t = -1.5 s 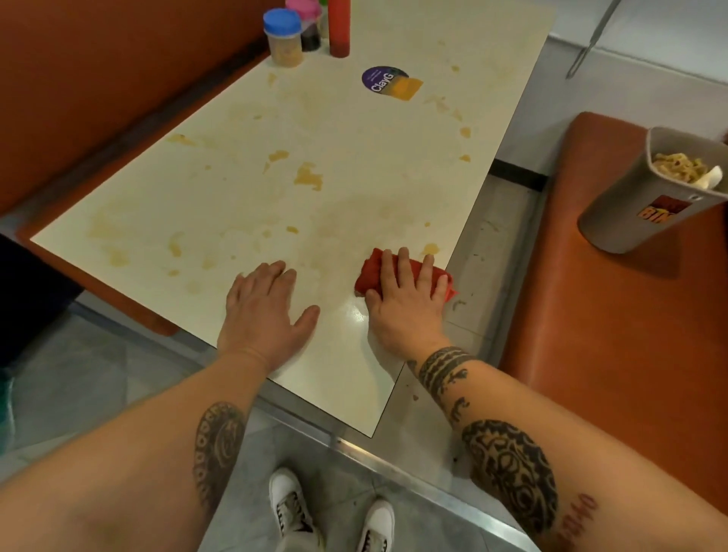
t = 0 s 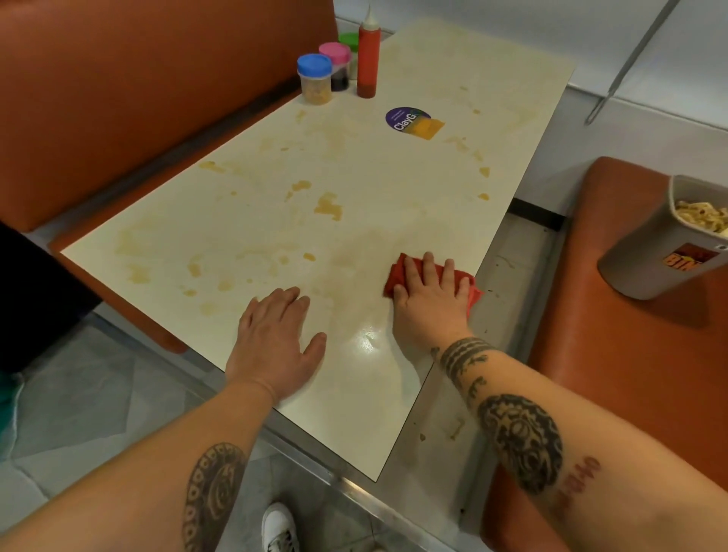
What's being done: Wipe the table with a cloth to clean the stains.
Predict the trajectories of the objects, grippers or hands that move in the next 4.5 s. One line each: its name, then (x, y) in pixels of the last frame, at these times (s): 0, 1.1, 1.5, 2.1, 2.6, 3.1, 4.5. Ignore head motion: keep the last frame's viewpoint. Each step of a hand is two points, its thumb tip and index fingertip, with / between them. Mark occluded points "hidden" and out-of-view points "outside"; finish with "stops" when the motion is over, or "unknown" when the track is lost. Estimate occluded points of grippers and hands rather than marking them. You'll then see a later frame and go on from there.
red cloth: (430, 279) (394, 300) (390, 363) (365, 423) (210, 339) (246, 333) (224, 332)
left hand: (319, 331)/(303, 297) (307, 317)/(304, 298) (307, 318)/(305, 298) (290, 335)/(283, 294) (203, 319)/(209, 297) (284, 332)/(280, 294) (265, 329)/(260, 291)
right hand: (401, 285)/(412, 255) (358, 308)/(362, 274) (363, 381)/(357, 339) (347, 427)/(334, 411) (332, 321)/(266, 335) (363, 308)/(398, 279) (367, 301)/(394, 278)

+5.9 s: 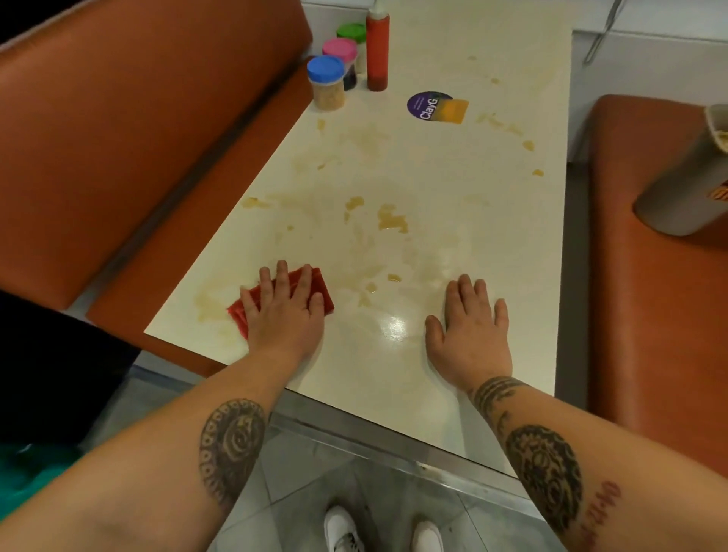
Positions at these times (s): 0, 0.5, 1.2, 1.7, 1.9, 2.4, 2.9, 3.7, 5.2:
red cloth: (281, 300) (318, 311) (300, 342) (259, 347) (222, 336) (196, 284) (218, 285) (301, 329) (400, 282)
left hand: (317, 291)/(305, 262) (356, 303)/(342, 272) (334, 334)/(322, 300) (295, 331)/(276, 300) (257, 317)/(240, 291) (228, 270)/(217, 248) (250, 280)/(245, 249) (335, 319)/(319, 286) (248, 273)/(246, 247)
right hand: (435, 314)/(458, 280) (434, 314)/(456, 279) (441, 317)/(461, 282) (368, 340)/(390, 298) (359, 347)/(382, 305) (353, 342)/(376, 304) (352, 340)/(376, 300) (386, 334)/(386, 300) (365, 272)/(406, 251)

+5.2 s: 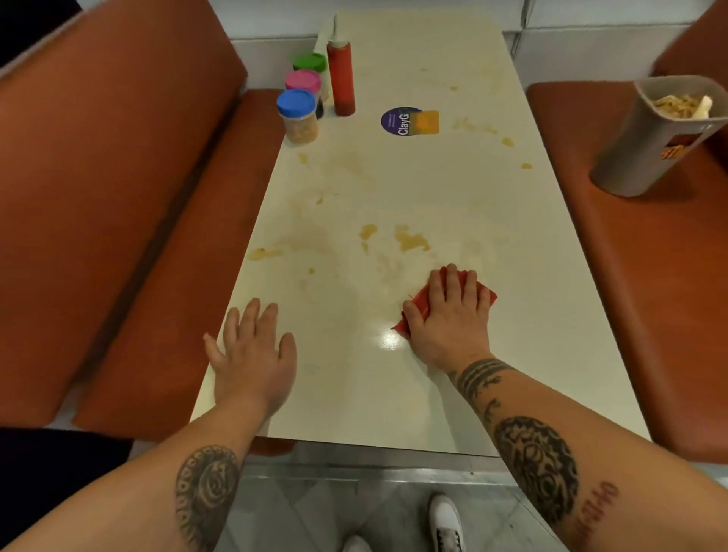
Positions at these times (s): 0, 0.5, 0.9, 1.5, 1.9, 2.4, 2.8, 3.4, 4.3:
red cloth: (445, 300) (453, 285) (429, 302) (364, 276) (342, 284) (313, 282) (306, 278) (306, 225) (261, 250)
left hand: (285, 331)/(271, 302) (280, 332)/(267, 302) (261, 330)/(237, 309) (249, 320)/(223, 319) (246, 320)/(223, 318) (256, 306)/(225, 318) (247, 302)/(219, 320) (247, 302)/(218, 316) (222, 302)/(229, 324)
right hand: (410, 299)/(438, 268) (422, 292)/(439, 257) (401, 318)/(407, 273) (337, 289)/(345, 250) (319, 304)/(312, 264) (289, 303)/(286, 262) (282, 294)/(284, 256) (286, 241)/(286, 212) (238, 277)/(236, 256)

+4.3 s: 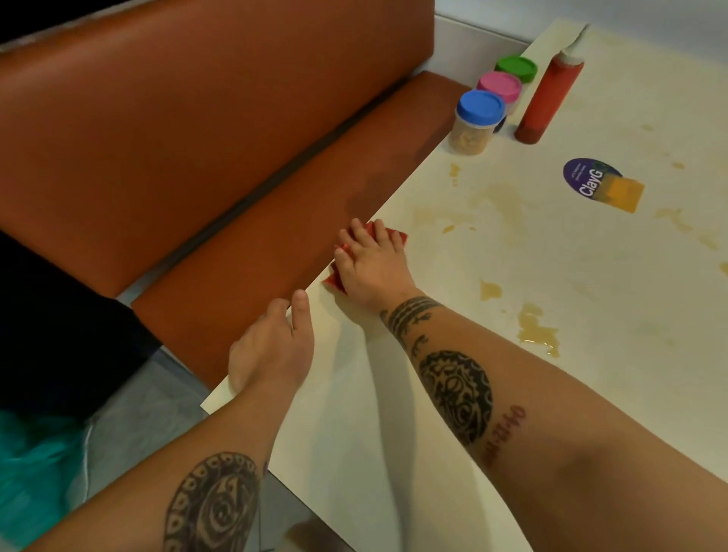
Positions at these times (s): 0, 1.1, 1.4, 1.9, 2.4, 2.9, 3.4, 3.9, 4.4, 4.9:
red cloth: (365, 253) (476, 382) (553, 423) (681, 418) (506, 403) (699, 471) (701, 500) outside (723, 434) (705, 379)
left hand: (301, 294)/(295, 313) (314, 304)/(293, 288) (431, 356)/(432, 332) (479, 365)/(475, 337) (465, 343)/(452, 310) (463, 364)/(461, 332) (490, 374)/(464, 335) stops
right hand: (328, 270)/(337, 245) (435, 393)/(445, 345) (515, 426)/(525, 376) (645, 399)/(664, 372) (474, 406)/(475, 362) (657, 452)/(676, 425) (649, 481)/(682, 448) (706, 486)/(714, 428) (693, 436)/(696, 388) (668, 375)/(681, 341)

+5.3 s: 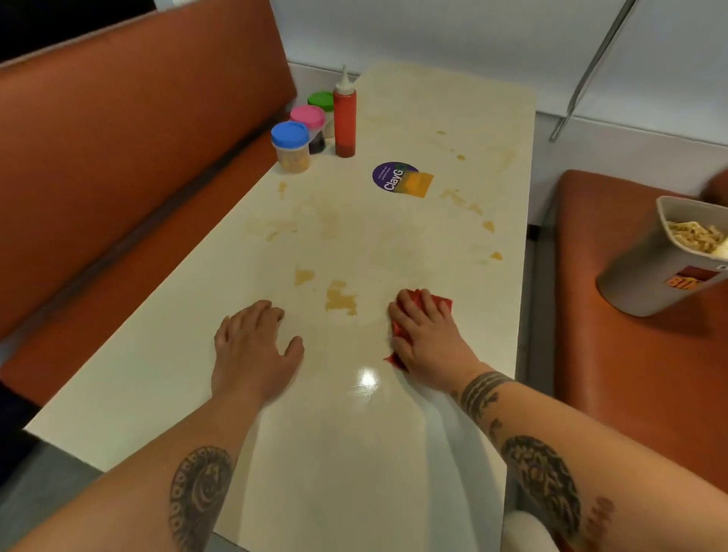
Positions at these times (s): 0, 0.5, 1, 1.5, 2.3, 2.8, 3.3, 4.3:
red cloth: (417, 320) (357, 335) (261, 336) (296, 313) (314, 284) (348, 298) (388, 290) (374, 282)
left hand: (294, 336)/(279, 312) (290, 334)/(307, 326) (241, 313)/(246, 301) (323, 317)/(312, 287) (332, 284)/(326, 259) (363, 306)/(362, 275) (409, 295)/(400, 266) (240, 283)/(233, 267)
right hand: (397, 337)/(392, 304) (362, 308)/(340, 308) (356, 305)/(351, 291) (427, 309)/(441, 280) (428, 308)/(440, 279) (429, 308)/(440, 279) (435, 306)/(442, 280) (352, 286)/(364, 258)

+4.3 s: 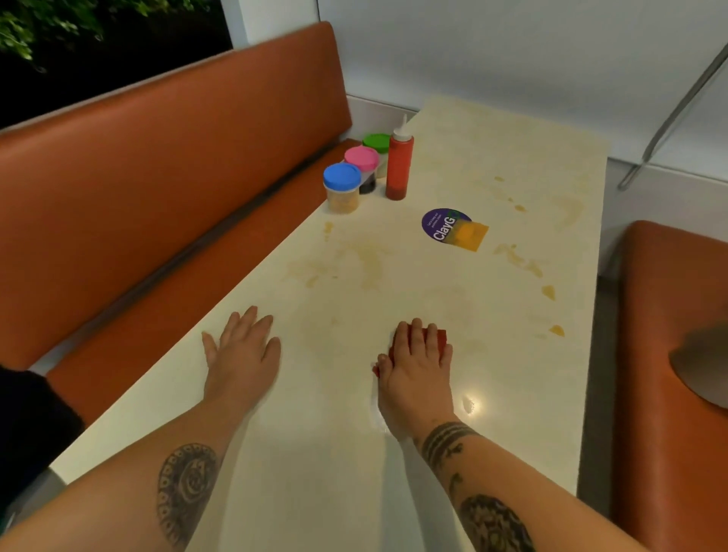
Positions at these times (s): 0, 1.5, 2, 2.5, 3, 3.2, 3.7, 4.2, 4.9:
red cloth: (414, 349) (321, 273) (310, 259) (318, 263) (384, 295) (389, 283) (378, 247) (361, 240) (348, 242)
left hand: (274, 334)/(269, 313) (278, 333)/(258, 304) (279, 334)/(259, 305) (278, 333)/(260, 304) (277, 330)/(263, 309) (289, 293)/(285, 281) (316, 273)/(306, 252) (317, 273)/(305, 251) (318, 270)/(295, 244)
right hand: (390, 352)/(405, 320) (300, 281)/(308, 256) (292, 268)/(299, 243) (299, 274)/(297, 250) (366, 302)/(373, 275) (370, 286)/(381, 262) (360, 249)/(368, 231) (345, 242)/(349, 223) (331, 245)/(336, 225)

